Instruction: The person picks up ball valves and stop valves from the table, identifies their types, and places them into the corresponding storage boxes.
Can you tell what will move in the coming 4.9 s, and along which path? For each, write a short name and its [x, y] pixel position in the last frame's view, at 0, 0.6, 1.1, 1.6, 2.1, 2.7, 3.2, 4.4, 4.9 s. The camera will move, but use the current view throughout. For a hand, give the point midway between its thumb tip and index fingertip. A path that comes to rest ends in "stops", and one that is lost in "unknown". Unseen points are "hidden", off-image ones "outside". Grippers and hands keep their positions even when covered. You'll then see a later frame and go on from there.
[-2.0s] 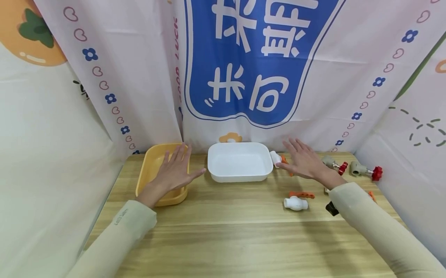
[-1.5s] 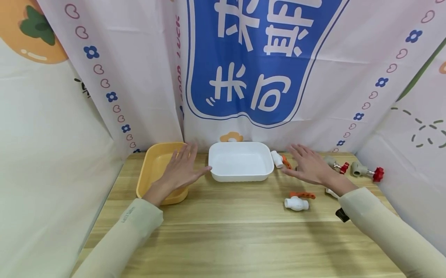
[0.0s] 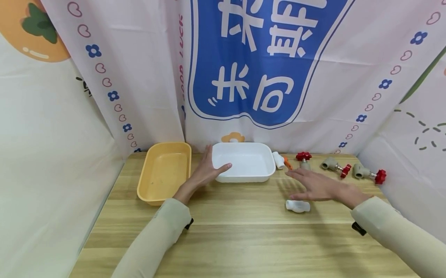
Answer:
white ball valve with orange handle: [298, 205] [298, 205] [298, 205] [298, 205] [293, 204] [293, 197] [292, 192] [284, 170] [274, 157]
right hand: [282, 183] [283, 194] [282, 198] [278, 200] [278, 199] [279, 193] [280, 193] [271, 170] [261, 159]

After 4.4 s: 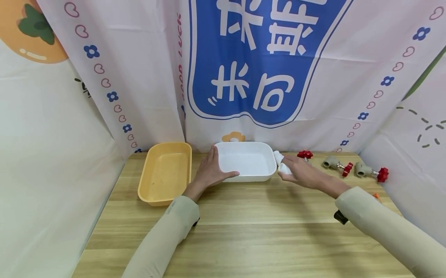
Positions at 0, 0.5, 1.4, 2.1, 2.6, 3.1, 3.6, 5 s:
white ball valve with orange handle: [285, 169] [275, 157] [256, 147] [245, 146] [236, 149] [231, 152] [230, 157] [229, 159]
right hand: [272, 169] [262, 159] [243, 150] [233, 148] [224, 152] [221, 155] [221, 161] [218, 156]

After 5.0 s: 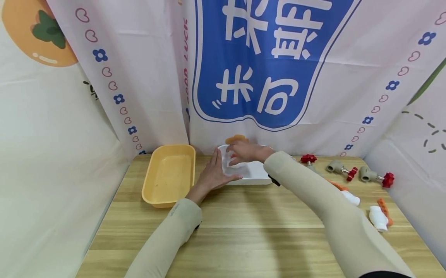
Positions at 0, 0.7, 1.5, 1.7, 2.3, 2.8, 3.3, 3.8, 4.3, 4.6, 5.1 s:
right hand: [222, 159] [230, 154] [239, 152] [243, 152] [257, 152] [266, 152] [274, 152] [278, 153] [279, 157] [278, 159] [275, 161]

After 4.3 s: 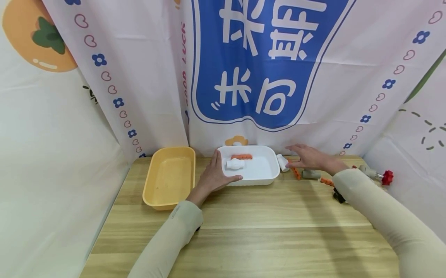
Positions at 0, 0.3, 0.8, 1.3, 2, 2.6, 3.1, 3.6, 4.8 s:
white ball valve with orange handle: [284, 163] [284, 163] [284, 162] [283, 162] [284, 162] [284, 162] [283, 161] [288, 156] [279, 153]
right hand: [279, 157] [278, 159] [275, 161] [272, 162] [271, 161] [273, 162] [273, 161] [279, 156] [268, 153]

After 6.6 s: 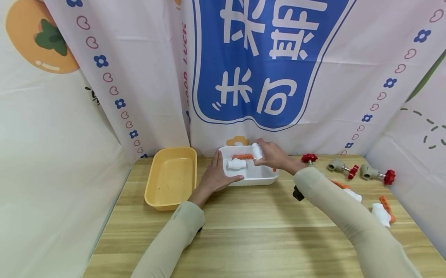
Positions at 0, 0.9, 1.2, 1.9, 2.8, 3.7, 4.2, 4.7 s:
white ball valve with orange handle: [259, 152] [254, 156] [254, 158] [253, 162] stops
right hand: [247, 153] [243, 156] [243, 159] [242, 164] [241, 158] [255, 157] [265, 162] [277, 167]

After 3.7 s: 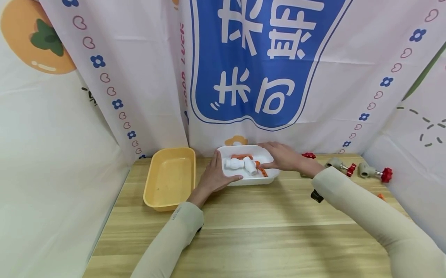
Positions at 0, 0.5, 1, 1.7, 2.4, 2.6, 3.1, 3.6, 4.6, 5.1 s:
right hand: [253, 156] [264, 162] [276, 167] [294, 172] [309, 179] [313, 180] [321, 183] [323, 187] stops

